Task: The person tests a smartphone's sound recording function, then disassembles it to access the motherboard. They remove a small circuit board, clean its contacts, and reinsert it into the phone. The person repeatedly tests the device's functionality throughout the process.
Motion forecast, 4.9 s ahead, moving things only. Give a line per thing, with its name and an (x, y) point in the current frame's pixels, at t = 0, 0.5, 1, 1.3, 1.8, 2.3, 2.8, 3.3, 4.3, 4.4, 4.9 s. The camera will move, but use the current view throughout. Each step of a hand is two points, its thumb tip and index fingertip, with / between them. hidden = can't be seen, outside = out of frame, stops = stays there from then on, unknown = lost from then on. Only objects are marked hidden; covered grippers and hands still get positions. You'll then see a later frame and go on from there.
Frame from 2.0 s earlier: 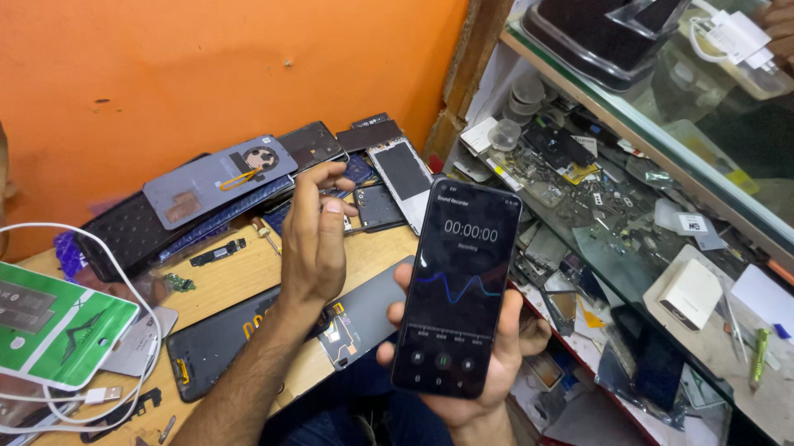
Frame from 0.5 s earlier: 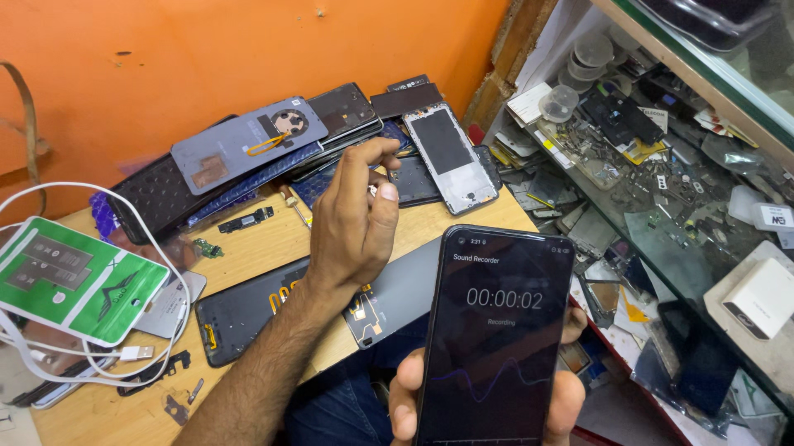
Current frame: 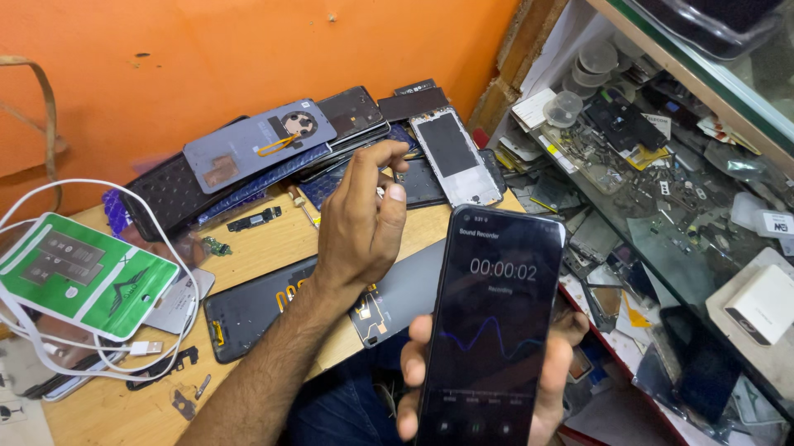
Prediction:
black smartphone with open back: (489, 334) (499, 195) (480, 190) (483, 189) (480, 191) (483, 191) (484, 190) (483, 188) (484, 190) (484, 190) (491, 187)
left hand: (395, 188)/(398, 148) (458, 247)/(458, 173) (462, 254)/(435, 157) (467, 258)/(433, 155) (472, 256)/(435, 157) (453, 241)/(439, 161) (460, 247)/(439, 161) (473, 257)/(476, 221) (469, 250)/(463, 206) (464, 244)/(458, 201) (471, 259)/(461, 179)
right hand: (570, 347)/(463, 284) (555, 207)/(474, 174) (534, 201)/(457, 167) (532, 200)/(457, 171) (530, 202)/(459, 173) (535, 202)/(457, 171) (534, 203)/(459, 177) (534, 204)/(457, 176) (532, 204)/(468, 173) (531, 203)/(464, 175) (539, 203)/(472, 177)

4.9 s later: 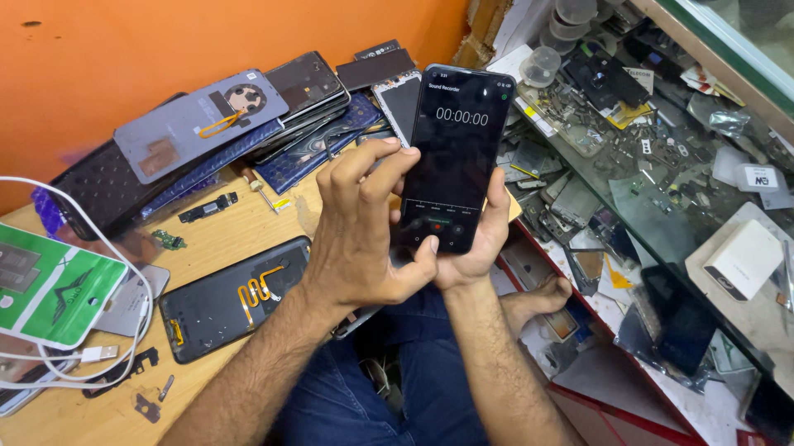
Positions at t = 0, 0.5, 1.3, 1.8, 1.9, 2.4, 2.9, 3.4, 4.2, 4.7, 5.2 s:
black smartphone with open back: (454, 160) (455, 161) (505, 156) (433, 396) (413, 439) (409, 394) (398, 420) (380, 444) (405, 433) (400, 433) outside
left hand: (431, 242)/(409, 154) (423, 238)/(385, 141) (401, 365)/(391, 326) (283, 387)/(366, 344) (297, 400)/(383, 365) (390, 428)/(379, 363) (378, 438)/(383, 385) (330, 435)/(358, 358) (391, 441)/(365, 379) (395, 437)/(360, 384) outside/(266, 414)
right hand: (507, 174)/(432, 149) (510, 175)/(433, 143) (561, 186)/(479, 135) outside/(447, 356) outside/(408, 381) (458, 393)/(467, 303) (424, 393)/(434, 320) outside/(441, 391) (447, 394)/(442, 337) (437, 405)/(436, 338) (372, 327)/(366, 293)

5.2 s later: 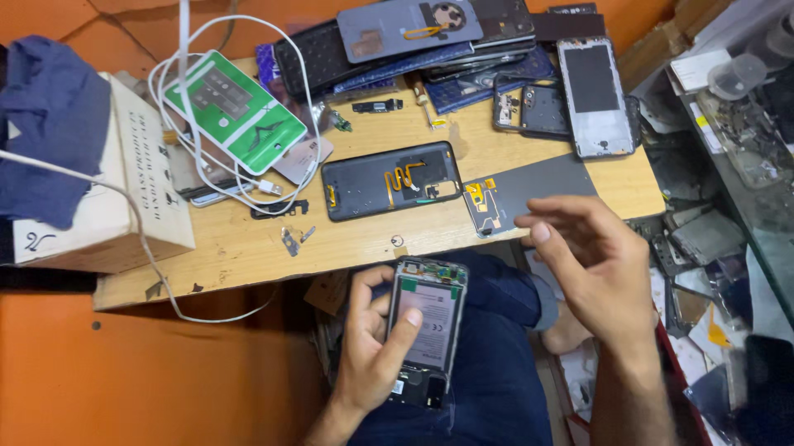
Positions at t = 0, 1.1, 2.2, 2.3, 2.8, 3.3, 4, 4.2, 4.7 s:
black smartphone with open back: (423, 332) (350, 284) (339, 384) (341, 386) (373, 366) (448, 334) (475, 329) (482, 328) (499, 324)
small black plastic board cover: (280, 209) (280, 209) hidden hidden (482, 226) hidden hidden hidden hidden
left hand: (415, 312)/(400, 274) (340, 261)/(326, 224) (321, 370)/(315, 312) (325, 369)/(320, 314) (369, 341)/(351, 307) (443, 319)/(416, 279) (670, 329)/(655, 317) (682, 326)/(672, 305) (487, 321)/(456, 276)
right hand: (535, 227)/(534, 200) (402, 172)/(395, 160) (255, 230)/(242, 222) (252, 233)/(245, 224) (467, 203)/(453, 210) (479, 298)/(492, 279) (725, 357)/(746, 335) (718, 347)/(739, 323) (543, 298)/(552, 282)

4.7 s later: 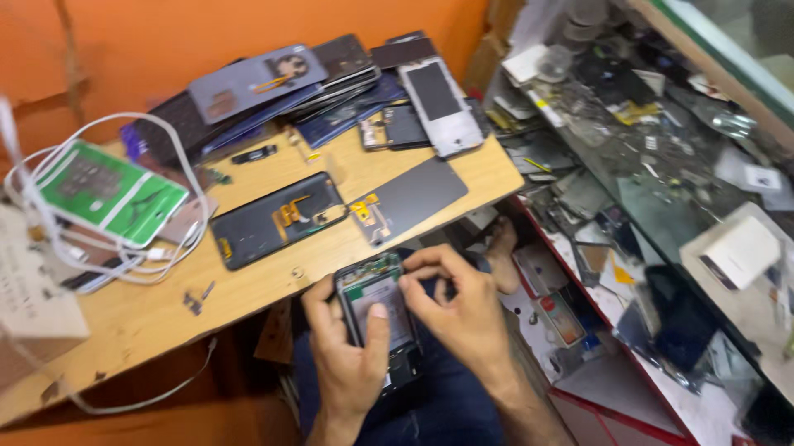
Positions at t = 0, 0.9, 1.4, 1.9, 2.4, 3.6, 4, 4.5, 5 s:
black smartphone with open back: (380, 320) (359, 330) (366, 340) (360, 360) (358, 348) (363, 356) stops
small black plastic board cover: hidden hidden hidden (424, 299) (472, 307) (353, 306) (364, 307) stops
left hand: (375, 320)/(339, 288) (359, 314)/(330, 283) (366, 320)/(342, 290) (363, 313)/(352, 299) (347, 301)/(352, 288) (343, 310)/(362, 292) (351, 310)/(366, 294) (354, 313)/(366, 292) (360, 314)/(369, 299)
right hand: (404, 285)/(410, 269) (406, 269)/(400, 253) (385, 285)/(383, 270) (398, 301)/(394, 279) (476, 303)/(479, 284) (369, 323)/(362, 302) (375, 322)/(378, 301) stops

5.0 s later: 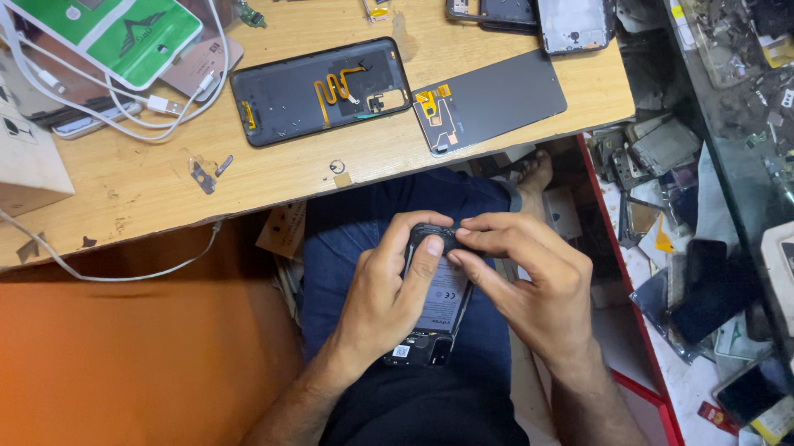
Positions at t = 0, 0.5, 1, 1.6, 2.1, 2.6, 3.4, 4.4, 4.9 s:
black smartphone with open back: (433, 295) (429, 309) (414, 339) (534, 177) (499, 158) (476, 155) (457, 78) (451, 71) (439, 71)
small black plastic board cover: (440, 235) (445, 249) (443, 257) hidden hidden hidden hidden hidden hidden
left hand: (435, 241)/(442, 222) (430, 241)/(442, 234) (432, 245)/(451, 245) (463, 261)/(453, 218) (449, 245)/(443, 227) (454, 251)/(426, 172) (464, 158)/(461, 35) (435, 195)/(377, 6) (433, 195)/(378, 15)
right hand: (457, 255)/(466, 232) (472, 249)/(470, 230) (458, 286)/(445, 277) (468, 243)/(478, 218) (473, 232)/(473, 194) (478, 218)/(472, 173) (486, 183)/(485, 163) (441, 154)/(444, 94) (435, 158)/(439, 86)

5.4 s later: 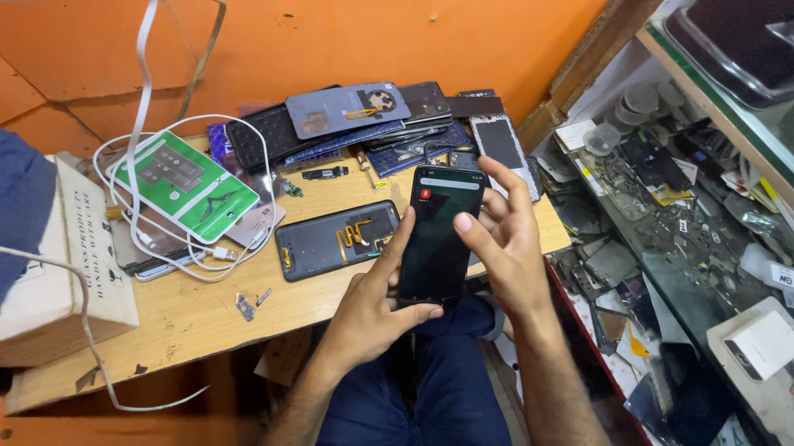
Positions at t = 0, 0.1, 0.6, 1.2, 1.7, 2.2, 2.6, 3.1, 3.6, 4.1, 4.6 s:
right hand: (461, 221)/(482, 165) (443, 208)/(469, 157) (438, 195)/(456, 155) (454, 263)/(481, 200) (443, 259)/(465, 212) (421, 255)/(446, 203) (473, 266)/(485, 233) (480, 269)/(485, 243) (421, 244)/(431, 198) (451, 221)/(478, 183) (480, 253)/(470, 241)

